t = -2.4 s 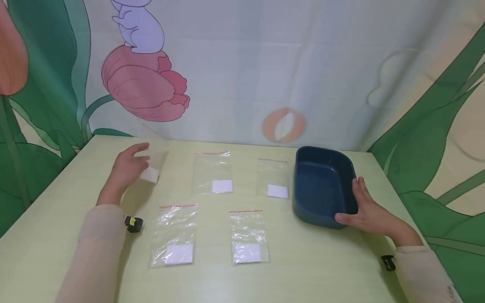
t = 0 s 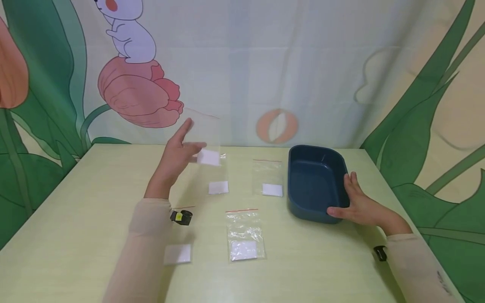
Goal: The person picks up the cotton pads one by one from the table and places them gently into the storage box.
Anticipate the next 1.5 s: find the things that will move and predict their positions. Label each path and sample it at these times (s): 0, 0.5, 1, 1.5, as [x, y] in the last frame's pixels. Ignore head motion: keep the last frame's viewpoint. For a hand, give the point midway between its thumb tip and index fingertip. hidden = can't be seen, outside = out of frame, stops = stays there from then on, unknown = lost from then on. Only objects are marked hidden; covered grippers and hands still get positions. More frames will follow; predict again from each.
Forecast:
clear zip bag with cotton pad: [203, 139] [245, 139] [297, 143] [315, 156]
left hand: [201, 133] [239, 132] [287, 134] [304, 147]

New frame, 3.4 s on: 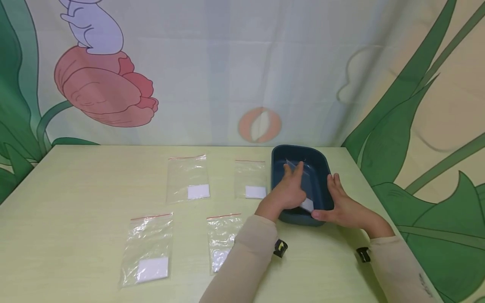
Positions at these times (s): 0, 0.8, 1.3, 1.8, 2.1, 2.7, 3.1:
clear zip bag with cotton pad: [188, 178] [188, 178] [188, 178] [188, 178] [196, 175] stops
left hand: [296, 175] [267, 163] [213, 163] [182, 180] [184, 179] [188, 161] [189, 158]

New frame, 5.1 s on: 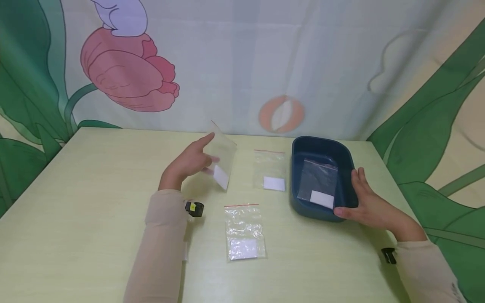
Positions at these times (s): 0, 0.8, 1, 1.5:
clear zip bag with cotton pad: [221, 157] [249, 154] [252, 153] [261, 153]
left hand: [213, 147] [238, 143] [242, 144] [250, 143]

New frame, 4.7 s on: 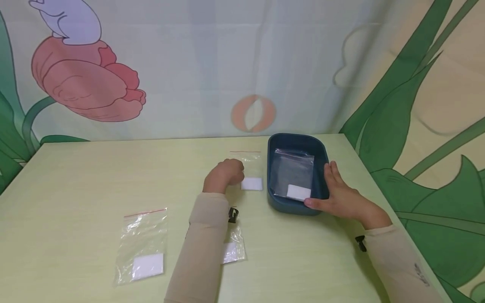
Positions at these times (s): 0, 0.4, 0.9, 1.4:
left hand: [242, 168] [239, 171] [234, 155] [227, 162]

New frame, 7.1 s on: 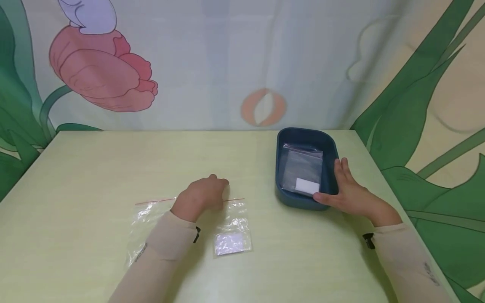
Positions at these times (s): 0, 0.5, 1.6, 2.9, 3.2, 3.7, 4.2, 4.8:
clear zip bag with cotton pad: [231, 227] [225, 215] [238, 182] [232, 156] [234, 155] [227, 151] [222, 159] [229, 154]
left hand: [225, 191] [221, 187] [233, 167] [230, 153] [231, 152] [221, 149] [223, 151] [228, 149]

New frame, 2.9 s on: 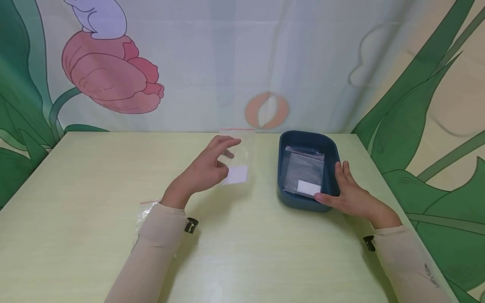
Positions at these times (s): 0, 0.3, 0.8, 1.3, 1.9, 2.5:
clear zip bag with cotton pad: [236, 157] [238, 156] [231, 152] [226, 160] [233, 155] [273, 157]
left hand: [233, 154] [234, 153] [225, 150] [227, 153] [232, 150] [269, 148]

